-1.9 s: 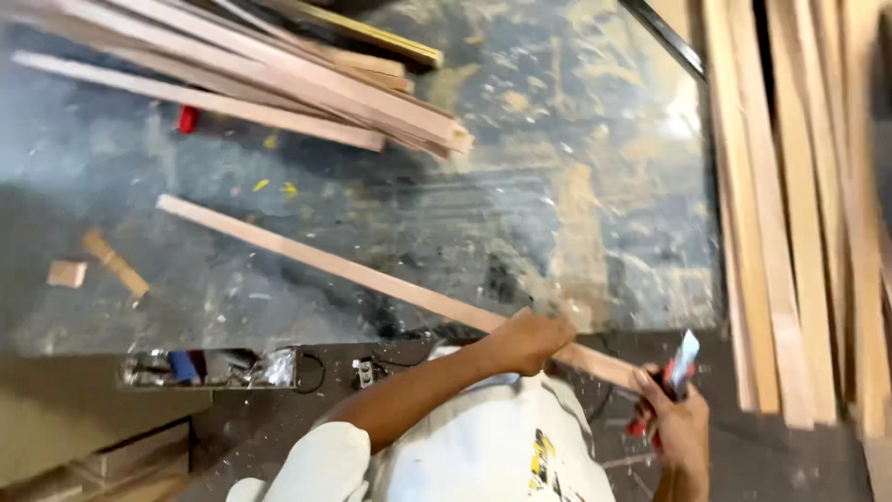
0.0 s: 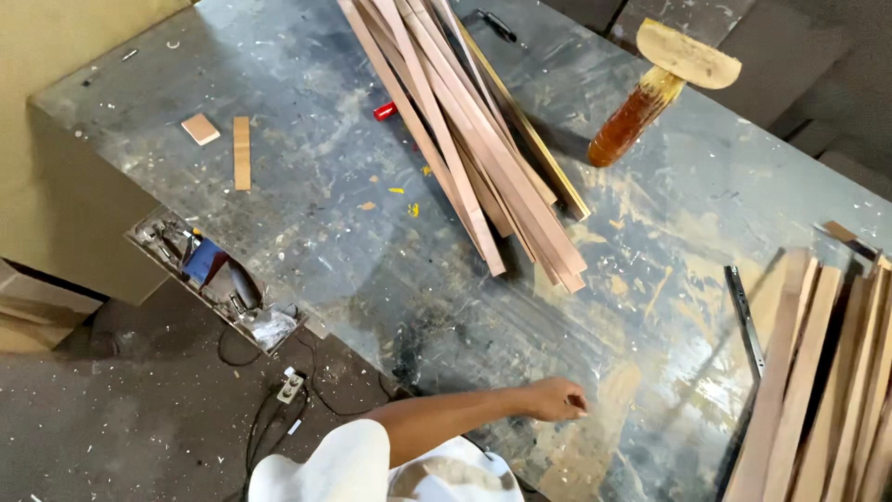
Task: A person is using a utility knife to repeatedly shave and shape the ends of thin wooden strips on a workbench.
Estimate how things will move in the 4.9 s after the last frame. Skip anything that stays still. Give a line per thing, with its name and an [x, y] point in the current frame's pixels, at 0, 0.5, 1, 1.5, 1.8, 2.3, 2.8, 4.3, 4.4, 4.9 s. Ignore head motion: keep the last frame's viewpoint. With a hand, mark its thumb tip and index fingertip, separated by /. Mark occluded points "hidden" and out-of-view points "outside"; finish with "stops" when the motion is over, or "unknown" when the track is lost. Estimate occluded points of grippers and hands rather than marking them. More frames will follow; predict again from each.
red and black utility knife: hidden hidden [613, 493] [553, 428] [571, 425] outside outside outside outside outside
long thin wooden strip: hidden [706, 252] [474, 282] [416, 276] [436, 272] [488, 331] [545, 365] [568, 375] stops
left hand: [587, 415]/[588, 414] [659, 379]/[659, 372] [499, 336]/[494, 336] [459, 317]/[445, 318] [527, 403]/[538, 377] [591, 476]/[602, 470] [611, 484]/[612, 481] [622, 480]/[615, 478] stops

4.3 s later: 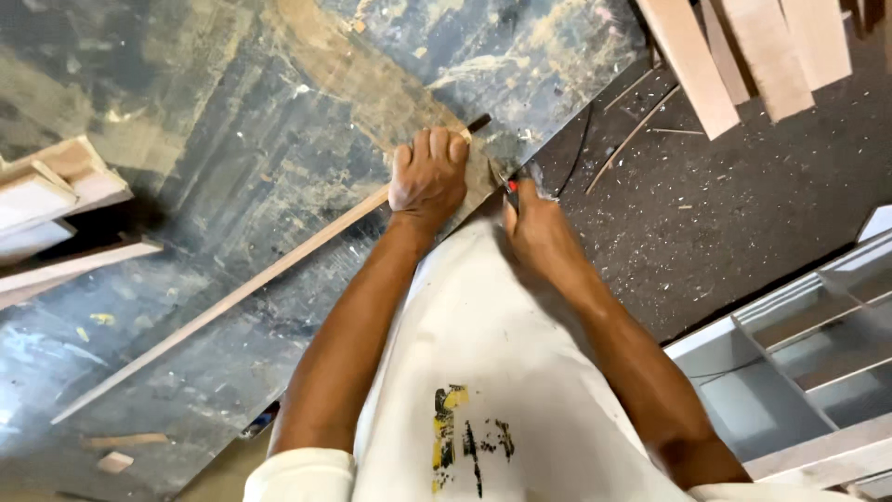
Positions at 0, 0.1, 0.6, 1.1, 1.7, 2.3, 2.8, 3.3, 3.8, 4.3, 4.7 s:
red and black utility knife: [510, 188] [496, 181] [485, 166] [550, 192] [592, 196] [595, 249] [368, 374] [369, 333] [423, 212] [557, 189] [524, 188]
long thin wooden strip: [279, 268] [267, 290] [270, 281] [246, 310] [248, 416] [265, 341] [155, 396] outside [204, 355] [264, 328] [296, 317]
left hand: [453, 153]/[450, 156] [454, 152]/[452, 153] [455, 152]/[450, 155] [462, 166]/[452, 161] [497, 303]/[491, 263] [323, 331]/[288, 287] unknown
right hand: [502, 213]/[514, 203] [491, 192]/[505, 184] [483, 188]/[496, 176] [525, 201]/[534, 189] [594, 227]/[592, 202] [565, 234]/[578, 234] [332, 377]/[324, 372] [373, 338]/[366, 336] [449, 213]/[432, 201] [521, 217]/[556, 180] [516, 211]/[528, 195]

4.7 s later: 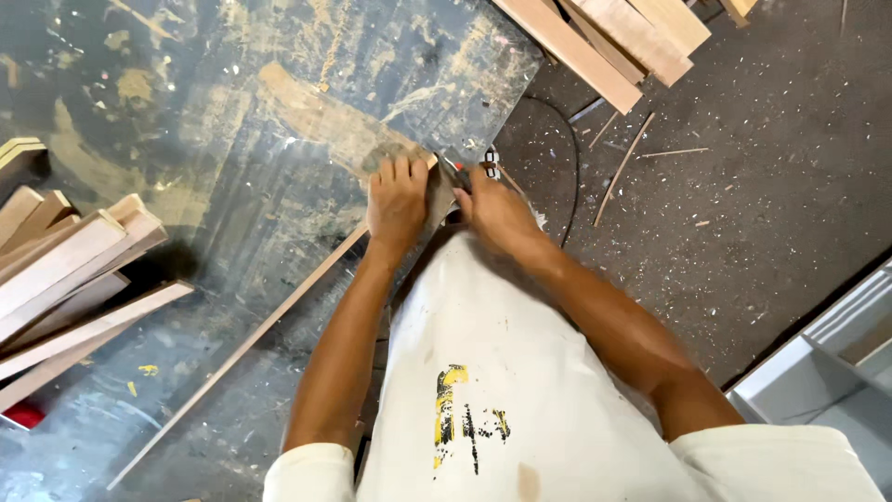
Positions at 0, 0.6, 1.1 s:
red and black utility knife: [460, 174] [468, 200] [472, 201]
long thin wooden strip: [279, 311] [282, 287] [294, 274]
right hand: [455, 193]/[468, 182] [470, 218]/[482, 201] [473, 219]/[484, 209]

